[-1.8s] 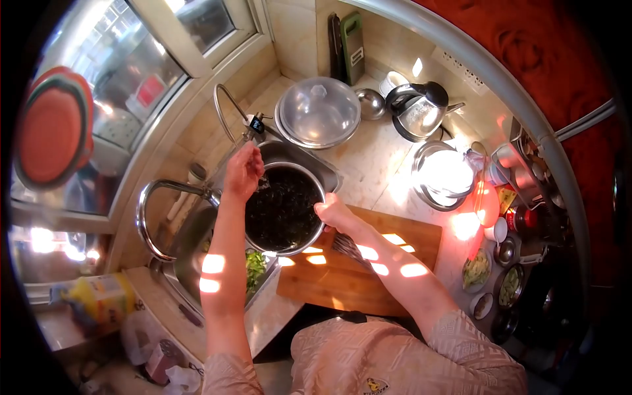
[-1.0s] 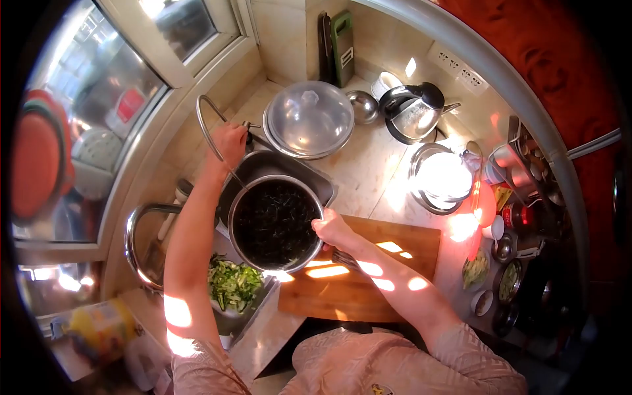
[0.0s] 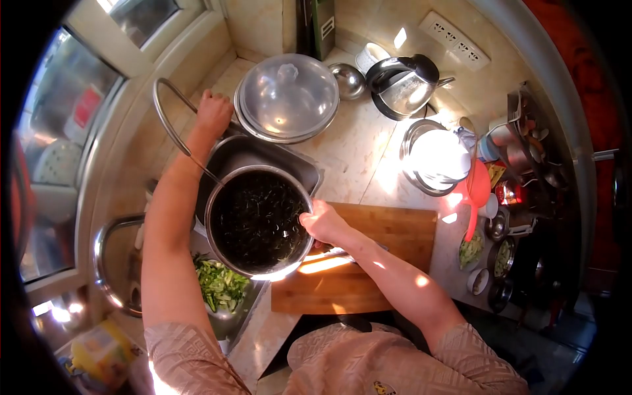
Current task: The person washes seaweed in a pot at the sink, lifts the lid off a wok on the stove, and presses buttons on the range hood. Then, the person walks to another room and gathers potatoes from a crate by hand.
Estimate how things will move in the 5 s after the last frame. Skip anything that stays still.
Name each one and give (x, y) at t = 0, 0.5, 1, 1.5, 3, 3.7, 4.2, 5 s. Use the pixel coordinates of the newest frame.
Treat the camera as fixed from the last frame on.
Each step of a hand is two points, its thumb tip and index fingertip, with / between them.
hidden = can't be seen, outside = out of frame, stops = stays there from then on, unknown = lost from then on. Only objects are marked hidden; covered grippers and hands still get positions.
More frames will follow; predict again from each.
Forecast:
steel pot: (260, 222) (261, 221) (262, 223) (262, 222) (267, 223) (264, 223) (260, 223) (231, 267)
bunch of dark seaweed: (259, 223) (260, 221) (263, 224) (259, 205) (239, 213) (259, 213) (266, 219) (234, 267)
left hand: (228, 109)/(225, 114) (226, 104)/(223, 109) (234, 154)/(234, 150) (257, 206)/(254, 192) (232, 216)/(238, 206) (282, 233)/(271, 197) (265, 231)/(253, 199) (207, 286)/(208, 269)
right hand: (305, 216)/(298, 206) (306, 215)/(298, 204) (305, 216)/(297, 206) (303, 214)/(299, 212) (308, 216)/(305, 216) (306, 215)/(305, 217) (301, 216)/(298, 216) (274, 261)/(271, 259)

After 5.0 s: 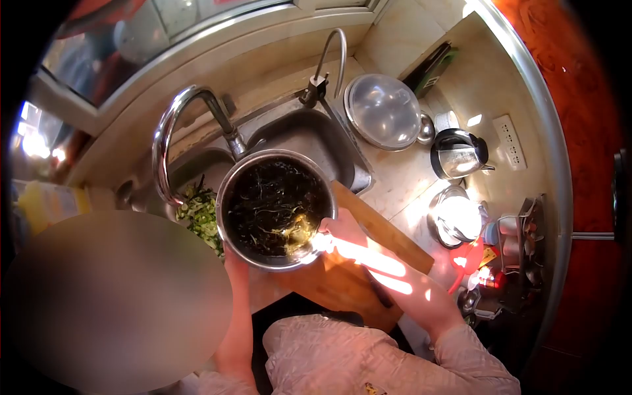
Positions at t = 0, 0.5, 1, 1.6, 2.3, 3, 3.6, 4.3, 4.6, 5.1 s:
steel pot: (276, 209) (259, 224) (263, 222) (274, 224) (308, 206) (404, 198) (412, 184) stops
bunch of dark seaweed: (276, 211) (259, 225) (261, 217) (283, 219) (306, 208) (403, 198) (411, 186) stops
cleaver with dark handle: (373, 281) (373, 281) (373, 281) (373, 281) (373, 281) (373, 281) (373, 281) (426, 264) (411, 273) (409, 279)
left hand: (229, 217)/(238, 202) (210, 223)/(219, 213) (304, 248)/(306, 236) (290, 239)/(281, 203) (207, 238)/(196, 232) (225, 231)/(219, 220) (177, 237)/(173, 234) (386, 313)/(398, 302) (290, 221)/(284, 206) (328, 230)/(322, 219)
right hand: (322, 224)/(318, 221) (296, 229)/(295, 234) (304, 232)/(297, 232) (309, 241)/(300, 233) (342, 232)/(332, 221) (415, 232)/(414, 228) (416, 225)/(413, 227) (413, 297)/(420, 291) (392, 299)/(401, 294) (391, 309)/(402, 307)

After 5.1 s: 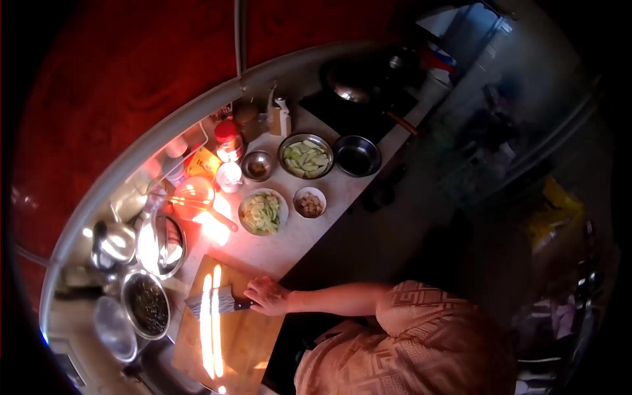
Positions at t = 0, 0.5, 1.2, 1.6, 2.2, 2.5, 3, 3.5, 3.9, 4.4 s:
cleaver with dark handle: (217, 302) (234, 302) stops
steel wok lid with black handle: (351, 81) (351, 81) (351, 81) (352, 84) (368, 72) (370, 68) (384, 66) (394, 66) (387, 66) (360, 73)
left hand: (199, 379)/(196, 378) (254, 321)/(247, 319) (350, 258)/(345, 259) (364, 198)/(360, 198) (375, 169)/(373, 169) (378, 115)/(376, 114) (361, 94)/(360, 95) (358, 103)/(354, 104) (362, 74)/(358, 72) (378, 114)/(372, 111)
right hand: (256, 308)/(251, 296) (364, 282)/(369, 273) (403, 94)/(402, 94) (369, 81)/(371, 76) (400, 62)/(396, 61) (405, 65)/(399, 64) (412, 72)/(407, 69) (420, 73)/(419, 72) (416, 73)/(410, 69) (395, 68)/(392, 66)

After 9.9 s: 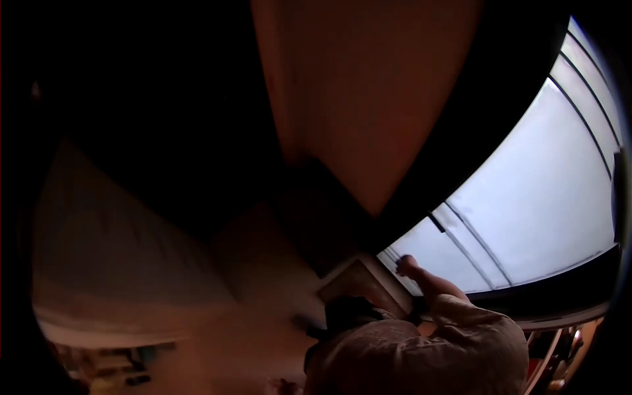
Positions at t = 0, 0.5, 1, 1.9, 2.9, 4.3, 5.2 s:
dark red wooden door: (168, 128) (168, 128) (168, 128) (159, 77) (136, 108) (171, 147) (171, 147)
left hand: (278, 366)/(279, 367) (220, 223)/(219, 226) (228, 97)/(226, 97) (174, 91)/(173, 85) (137, 123)/(134, 108) (218, 194)/(218, 196) (295, 203)/(298, 199)
right hand: (396, 272)/(400, 272) (351, 298)/(351, 300) (339, 211)/(338, 213) (276, 229)/(274, 233) (260, 244)/(258, 246) (267, 274)/(265, 276) (294, 230)/(300, 231)

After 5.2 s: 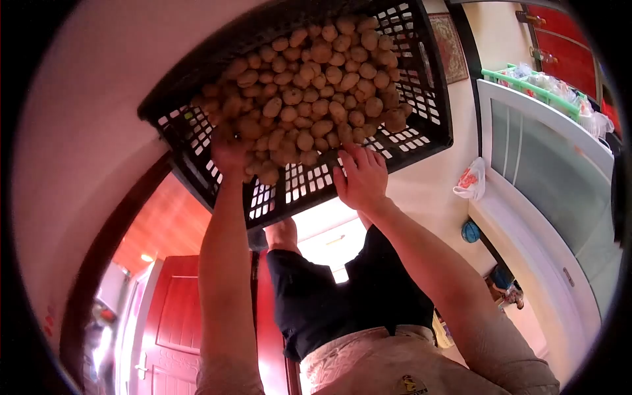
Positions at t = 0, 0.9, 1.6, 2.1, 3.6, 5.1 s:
large oval potato: (226, 135) (250, 175) hidden hidden hidden hidden
handful of small potatoes: hidden hidden (270, 139) (278, 150) (256, 204) (259, 196)
small brown potato: hidden hidden hidden hidden (343, 125) (339, 103)
left hand: (240, 136)/(228, 127) (232, 184)/(243, 155) (276, 134)/(269, 130) (277, 146)/(274, 139) (261, 197)/(245, 189) (263, 188)/(247, 181)
right hand: (340, 168)/(343, 152) (338, 171)/(342, 155) (339, 170)/(341, 157) (338, 171)/(341, 161) (335, 134)/(336, 126) (330, 114)/(337, 100)

